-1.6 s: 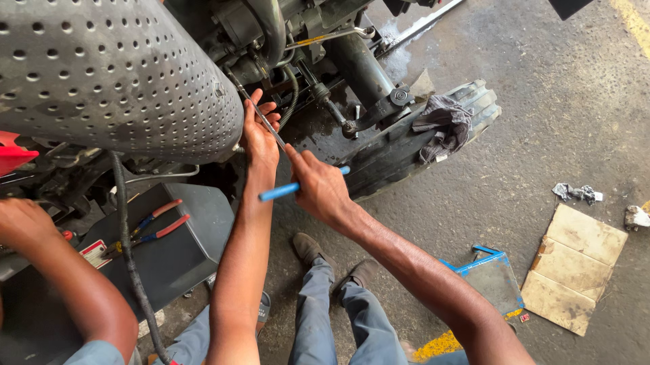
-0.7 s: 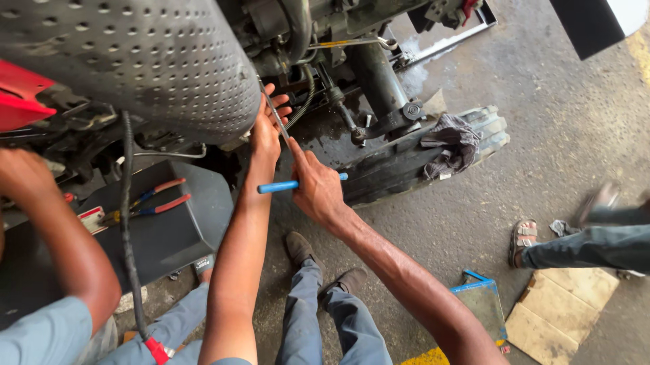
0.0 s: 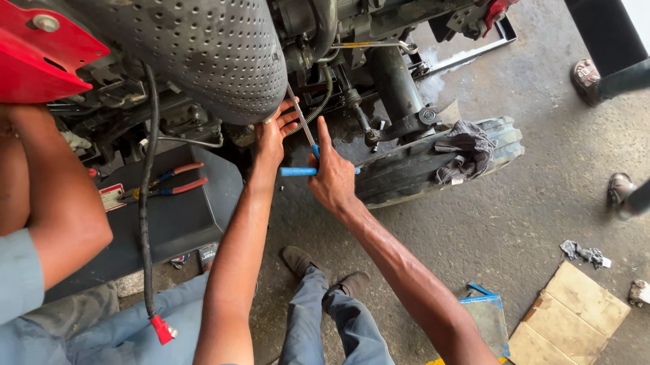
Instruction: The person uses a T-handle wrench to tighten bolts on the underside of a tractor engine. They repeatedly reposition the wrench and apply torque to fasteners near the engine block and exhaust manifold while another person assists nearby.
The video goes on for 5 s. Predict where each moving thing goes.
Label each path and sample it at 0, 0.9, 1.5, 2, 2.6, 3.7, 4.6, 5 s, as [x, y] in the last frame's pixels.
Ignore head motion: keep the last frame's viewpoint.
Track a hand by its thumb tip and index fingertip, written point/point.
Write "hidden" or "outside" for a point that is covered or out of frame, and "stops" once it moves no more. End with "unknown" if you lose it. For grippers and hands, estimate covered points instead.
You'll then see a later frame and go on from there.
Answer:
blue T-handle socket wrench: [310, 139] [312, 134] [353, 136] [351, 131] [339, 125] [344, 135] [344, 142] [340, 144]
left hand: [276, 101]/[288, 97] [283, 100]/[275, 85] [278, 85]/[258, 65] [308, 84]/[296, 56] [309, 79]/[298, 50] [316, 79]/[293, 55] [308, 87]/[292, 58] [314, 87]/[291, 56]
right hand: [314, 161]/[326, 118] [321, 173]/[315, 144] [369, 171]/[359, 160] [367, 164]/[355, 150] [357, 173]/[349, 129] [351, 164]/[354, 141] [351, 168]/[362, 130] [341, 172]/[346, 144]

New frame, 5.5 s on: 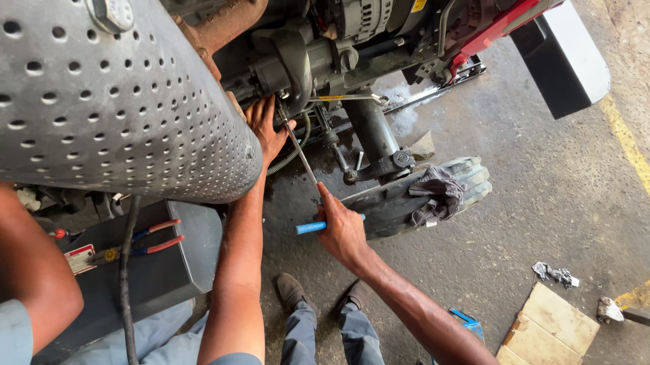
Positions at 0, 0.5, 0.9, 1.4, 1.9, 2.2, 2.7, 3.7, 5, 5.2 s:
left hand: [294, 124]/[272, 95] [291, 118]/[272, 94] [278, 114]/[274, 96] [271, 87]/[277, 98] [266, 83]/[278, 95] [281, 110]/[272, 93] [267, 173]/[270, 161] [304, 158]/[315, 152] [300, 160]/[308, 152] [305, 160]/[310, 153]
right hand: [322, 212]/[323, 181] [320, 213]/[323, 185] [325, 218]/[322, 179] [317, 216]/[328, 173] [314, 214]/[331, 169] [316, 213]/[332, 171] [311, 210]/[337, 167] [320, 200]/[325, 192] [324, 196]/[326, 190] [319, 203]/[321, 196]

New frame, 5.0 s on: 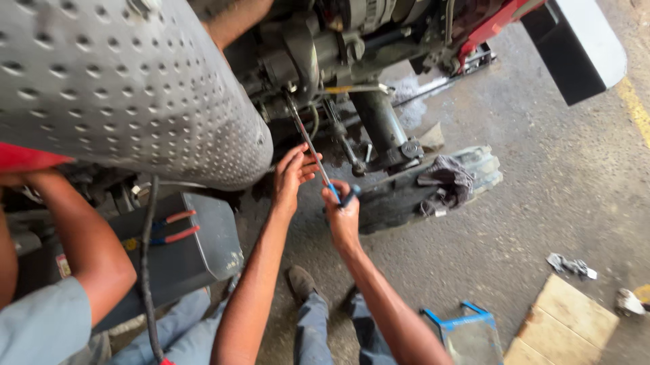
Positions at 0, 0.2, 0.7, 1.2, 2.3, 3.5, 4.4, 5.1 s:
blue T-handle socket wrench: [322, 170] [316, 175] [316, 177] [313, 174] [317, 179] [308, 176] stops
left hand: [300, 153]/[308, 146] [305, 153]/[310, 147] [302, 149]/[307, 141] [301, 149]/[306, 140] [281, 154]/[287, 145] [294, 151]/[297, 139] [273, 153]/[281, 146] [283, 154]/[292, 149]
right hand: [324, 188]/[326, 182] [320, 195]/[322, 188] [319, 201]/[324, 186] [315, 199]/[321, 187] [320, 196]/[325, 175] [315, 214]/[316, 179] [312, 205]/[322, 166] [309, 208]/[317, 173]

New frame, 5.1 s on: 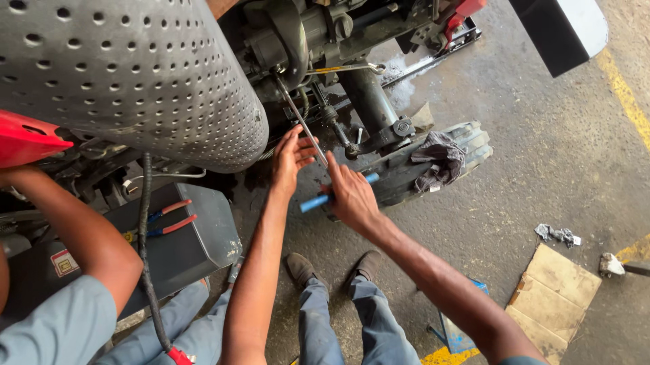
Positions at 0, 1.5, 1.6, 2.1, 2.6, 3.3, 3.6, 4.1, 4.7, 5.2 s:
blue T-handle socket wrench: [322, 157] [299, 163] [298, 162] [290, 166] [297, 165] [301, 163] [303, 161] [297, 162] [298, 153] [324, 139]
left hand: [293, 134]/[301, 128] [281, 133]/[287, 123] [281, 134]/[287, 125] [271, 137]/[274, 131] [272, 134]/[277, 127] [263, 149]/[263, 139] [263, 148]/[266, 140] [283, 139]/[286, 129] [291, 143]/[297, 133] [315, 118]/[324, 119]
right hand: [323, 188]/[331, 151] [303, 190]/[307, 160] [305, 190]/[306, 160] [301, 198]/[301, 165] [304, 192]/[309, 163] [305, 187]/[310, 159] [305, 182]/[314, 154] [303, 189]/[305, 164] [308, 183]/[308, 159] [330, 159]/[334, 151]

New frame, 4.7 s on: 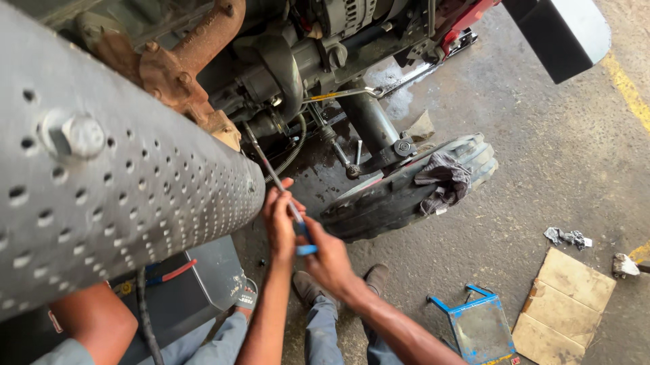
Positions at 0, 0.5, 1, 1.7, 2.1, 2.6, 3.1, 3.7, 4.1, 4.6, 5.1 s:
blue T-handle socket wrench: [292, 208] [318, 192] [318, 191] [321, 198] [317, 197] [317, 200] [323, 197] [314, 202] [298, 210] [294, 210] [292, 207]
left hand: [285, 195]/[291, 183] [308, 172]/[318, 170] [300, 167]/[312, 162] [302, 165]/[303, 155] [300, 165]/[299, 151] [290, 163]/[296, 152] [279, 167]/[280, 156] [295, 170]/[301, 163] [277, 175]/[279, 162] [268, 171]/[273, 160] [266, 173]/[268, 161]
right hand: [303, 242]/[303, 218] [324, 214]/[329, 204] [321, 209]/[325, 205] [328, 217]/[326, 211] [322, 222]/[325, 207] [322, 221]/[325, 204] [328, 215]/[333, 192] [326, 239]/[322, 210] [307, 237]/[305, 213] [303, 237]/[305, 206] [302, 240]/[299, 206]

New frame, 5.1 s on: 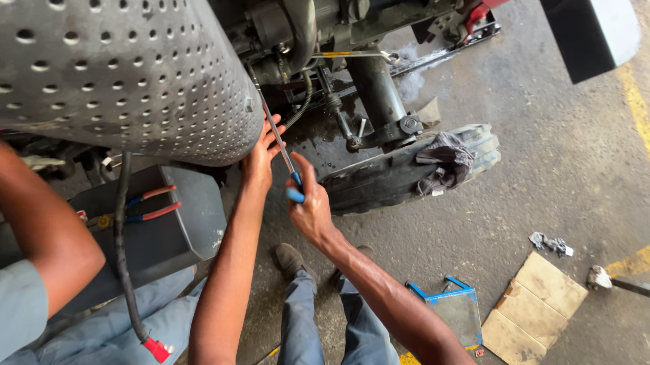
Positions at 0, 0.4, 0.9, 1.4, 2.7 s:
blue T-handle socket wrench: [287, 161] [290, 162] [291, 158] [347, 161] [341, 116]
left hand: [264, 124]/[267, 114] [259, 125]/[262, 115] [267, 126]/[277, 119] [303, 168]/[301, 174] [279, 86]/[278, 53]
right hand: [294, 193]/[295, 155] [290, 178]/[309, 151] [288, 184]/[304, 157] [384, 166]/[355, 156] [348, 120]/[344, 111]

